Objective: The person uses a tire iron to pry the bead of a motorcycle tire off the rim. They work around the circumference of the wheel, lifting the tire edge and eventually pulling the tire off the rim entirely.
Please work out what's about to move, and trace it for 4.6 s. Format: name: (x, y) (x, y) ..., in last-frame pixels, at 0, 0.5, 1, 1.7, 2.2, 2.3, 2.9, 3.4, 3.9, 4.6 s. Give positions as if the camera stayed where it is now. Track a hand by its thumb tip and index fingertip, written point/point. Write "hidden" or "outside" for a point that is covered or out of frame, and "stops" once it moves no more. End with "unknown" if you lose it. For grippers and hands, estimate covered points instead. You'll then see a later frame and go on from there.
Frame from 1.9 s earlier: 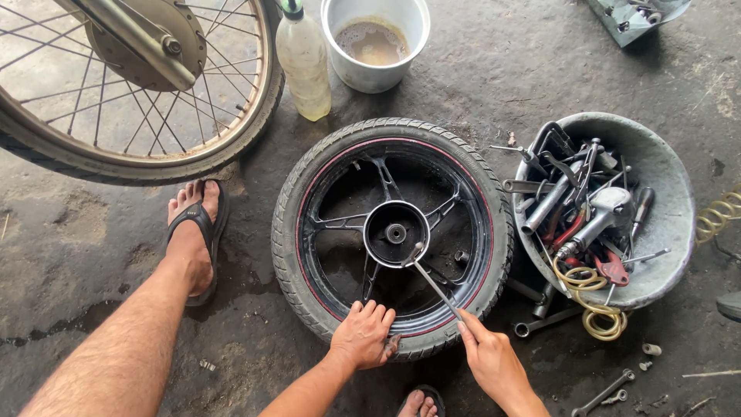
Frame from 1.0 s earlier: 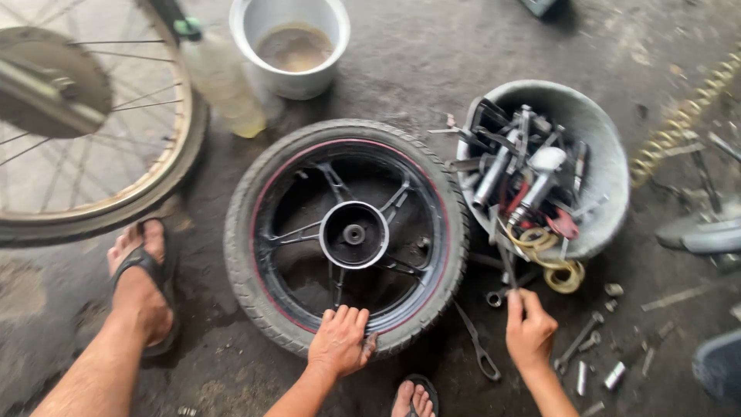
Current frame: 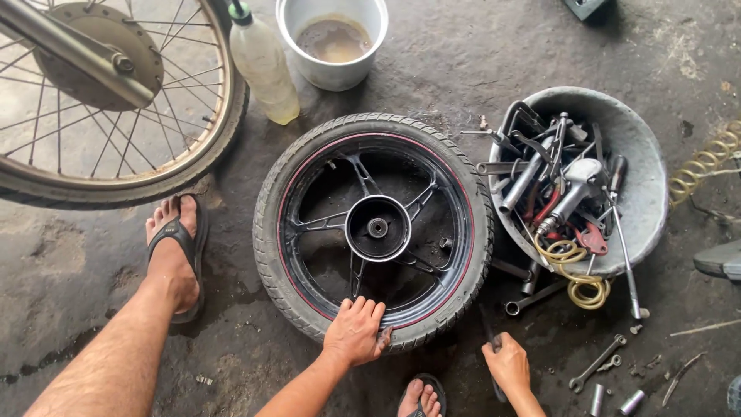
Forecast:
flat metal blade with loop handle: (493, 344) (414, 258) (399, 262) (425, 227) (408, 245) (422, 229) (408, 239) (423, 209) (391, 193) (410, 211)
right hand: (488, 344)/(498, 344) (417, 277)/(425, 252) (401, 266)/(422, 271) (430, 230)/(449, 218) (419, 245)/(440, 233) (421, 238)/(440, 225) (420, 240)/(440, 228) (434, 213)/(446, 210) (405, 193)/(414, 188) (426, 213)/(431, 216)

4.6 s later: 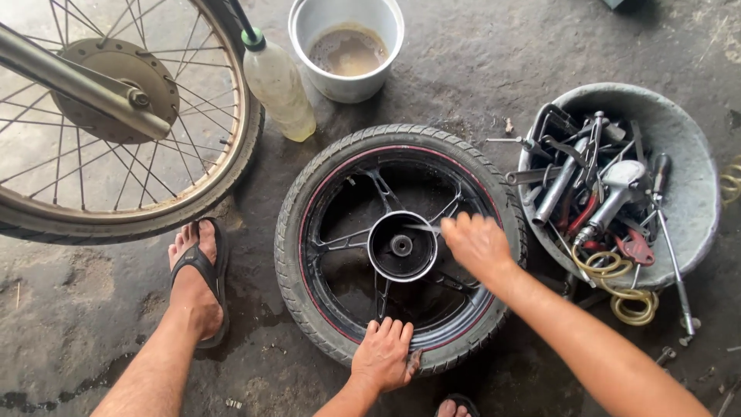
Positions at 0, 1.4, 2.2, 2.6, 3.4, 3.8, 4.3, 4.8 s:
flat metal blade with loop handle: (435, 229) (433, 272) (420, 282) (425, 282) (422, 232) (420, 206) (410, 205) (439, 259)
right hand: (453, 231)/(458, 234) (448, 290)/(452, 291) (418, 313)/(430, 307) (428, 302)/(438, 302) (356, 205)/(361, 198) (431, 208)/(432, 192) (419, 205)/(424, 187) (446, 270)/(456, 289)

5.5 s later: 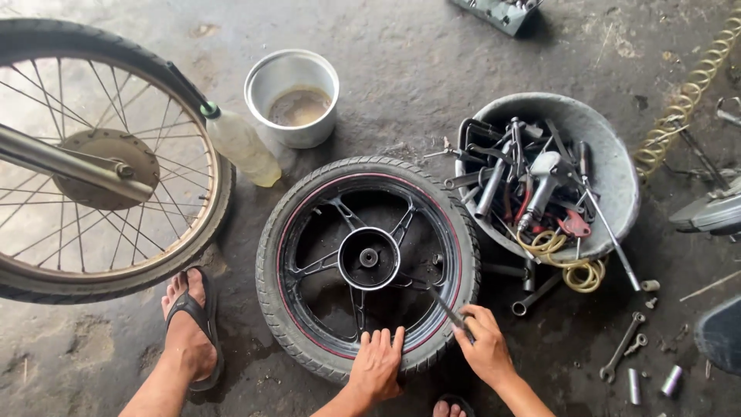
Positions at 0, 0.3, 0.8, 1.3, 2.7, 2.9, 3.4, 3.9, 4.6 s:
black alloy motorcycle wheel with tire: (368, 266) (389, 278) (400, 329) (430, 293) (427, 262) (426, 264) (428, 267) (423, 260) (419, 269)
flat metal blade with loop handle: (453, 315) (440, 298) (444, 382) (432, 334) (444, 272) (433, 298) (439, 280) (433, 288) (431, 307)
left hand: (399, 389)/(398, 327) (403, 416)/(412, 339) outside/(385, 405) (451, 273)/(401, 157) (461, 253)/(419, 137) (457, 252)/(418, 140) (459, 247)/(419, 135) (458, 240)/(417, 131) (432, 259)/(404, 142)
right hand: (455, 327)/(462, 321) (453, 314)/(455, 304) (441, 411)/outside (409, 355)/(400, 371) (456, 277)/(456, 274) (446, 308)/(451, 298) (450, 285)/(454, 279) (453, 294)/(453, 279) (440, 315)/(438, 304)

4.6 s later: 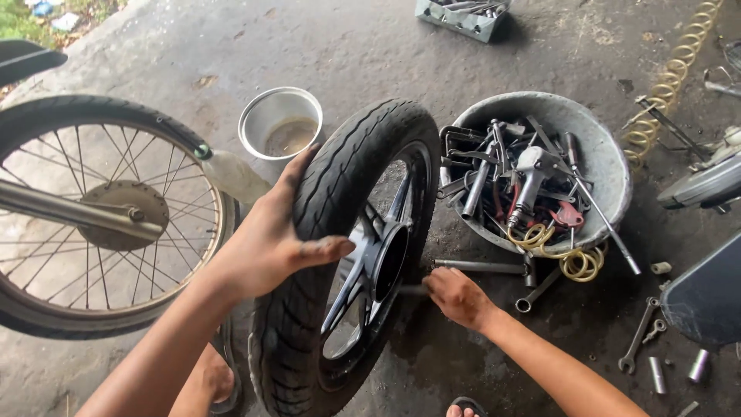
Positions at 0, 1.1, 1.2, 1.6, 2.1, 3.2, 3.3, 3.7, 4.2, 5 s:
black alloy motorcycle wheel with tire: (347, 261) (371, 277) (371, 274) (369, 270) (360, 271) (345, 276) (343, 274) (343, 270) (341, 270) (324, 269)
flat metal blade with loop handle: (417, 291) (414, 280) (412, 261) (410, 260) (402, 274) (394, 254) (394, 272) (397, 257) (399, 262) (413, 296)
left hand: (352, 249)/(312, 142) (348, 364)/(312, 235) (351, 361)/(313, 232) (349, 353)/(306, 226) (338, 342)/(298, 220) (313, 324)/(265, 215) (311, 327)/(264, 216) (309, 323)/(263, 215) (307, 328)/(263, 218) (270, 309)/(232, 207)
right hand: (428, 296)/(423, 286) (418, 287)/(420, 291) (417, 285)/(417, 290) (416, 275)/(421, 282) (405, 291)/(410, 296) (398, 274)/(400, 282) (397, 284)/(404, 276) (395, 268)/(393, 277) (395, 266)/(396, 278) (411, 297)/(406, 302)

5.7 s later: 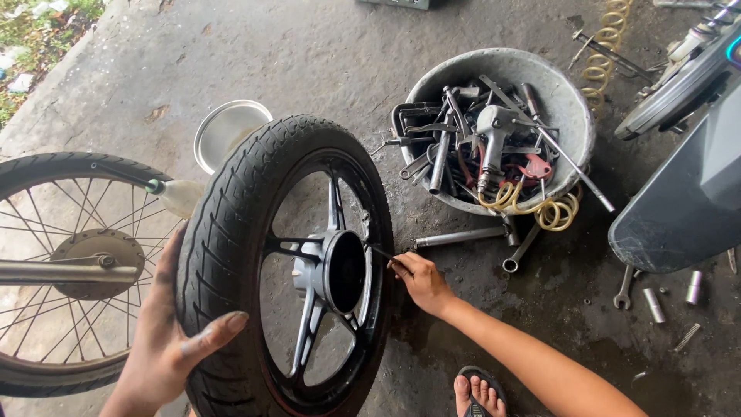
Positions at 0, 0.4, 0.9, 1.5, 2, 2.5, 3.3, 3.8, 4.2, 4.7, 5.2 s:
black alloy motorcycle wheel with tire: (289, 270) (299, 272) (314, 281) (329, 250) (313, 275) (314, 268) (315, 268) (313, 270) (310, 269) (309, 269) (303, 268)
flat metal blade with loop handle: (390, 258) (408, 237) (369, 200) (346, 277) (419, 266) (378, 217) (380, 264) (383, 267) (378, 268) (380, 257) (377, 283)
left hand: (238, 317)/(188, 225) (229, 322)/(198, 254) (237, 270)/(310, 286) (230, 327)/(251, 293) (309, 308)/(261, 209) (317, 285)/(251, 204) (324, 278)/(260, 198) (318, 278)/(255, 199) (306, 262)/(246, 191) (299, 257)/(242, 186) (282, 246)/(229, 182)
right hand: (396, 262)/(394, 265) (400, 224)/(393, 239) (367, 171)/(348, 199) (342, 348)/(332, 307) (410, 263)/(409, 261) (389, 228)/(397, 229) (391, 277)/(398, 273) (395, 277)/(401, 276) (384, 279)/(390, 277) (389, 271)/(393, 269) (392, 292)/(394, 286)

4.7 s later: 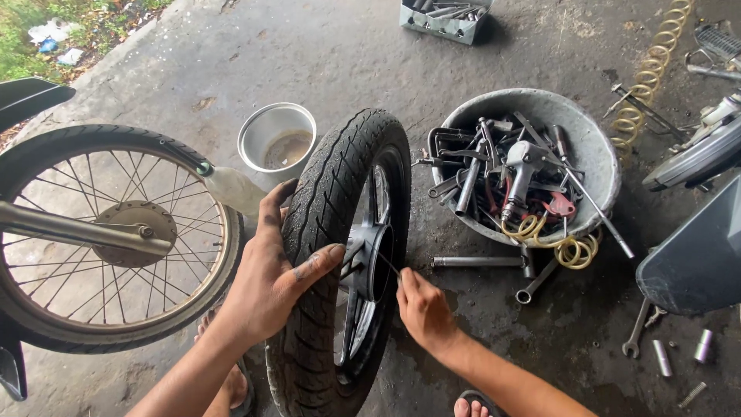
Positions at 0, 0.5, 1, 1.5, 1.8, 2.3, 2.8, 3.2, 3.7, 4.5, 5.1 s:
black alloy motorcycle wheel with tire: (343, 264) (336, 262) (332, 264) (333, 263) (335, 260) (336, 255) (337, 253) (334, 252) (345, 250) (350, 248) (353, 255)
flat metal blade with loop handle: (394, 269) (387, 293) (384, 307) (390, 307) (390, 307) (383, 300) (380, 287) (381, 285) (385, 292) (389, 291) (412, 278)
left hand: (338, 251)/(292, 181) (323, 239)/(281, 175) (318, 237)/(278, 174) (323, 238)/(279, 174) (325, 229)/(281, 169) (345, 211)/(285, 156) (347, 210)/(283, 156) (342, 211)/(280, 154) (363, 222)/(308, 155) (367, 226)/(315, 154) (365, 248)/(315, 172)
right hand: (400, 284)/(405, 282) (401, 304)/(403, 298) (402, 310)/(401, 304) (409, 307)/(405, 298) (408, 311)/(405, 302) (385, 311)/(395, 284) (382, 298)/(386, 270) (387, 296)/(384, 275) (395, 306)/(399, 303) (397, 304)/(408, 302) (416, 290)/(422, 278)

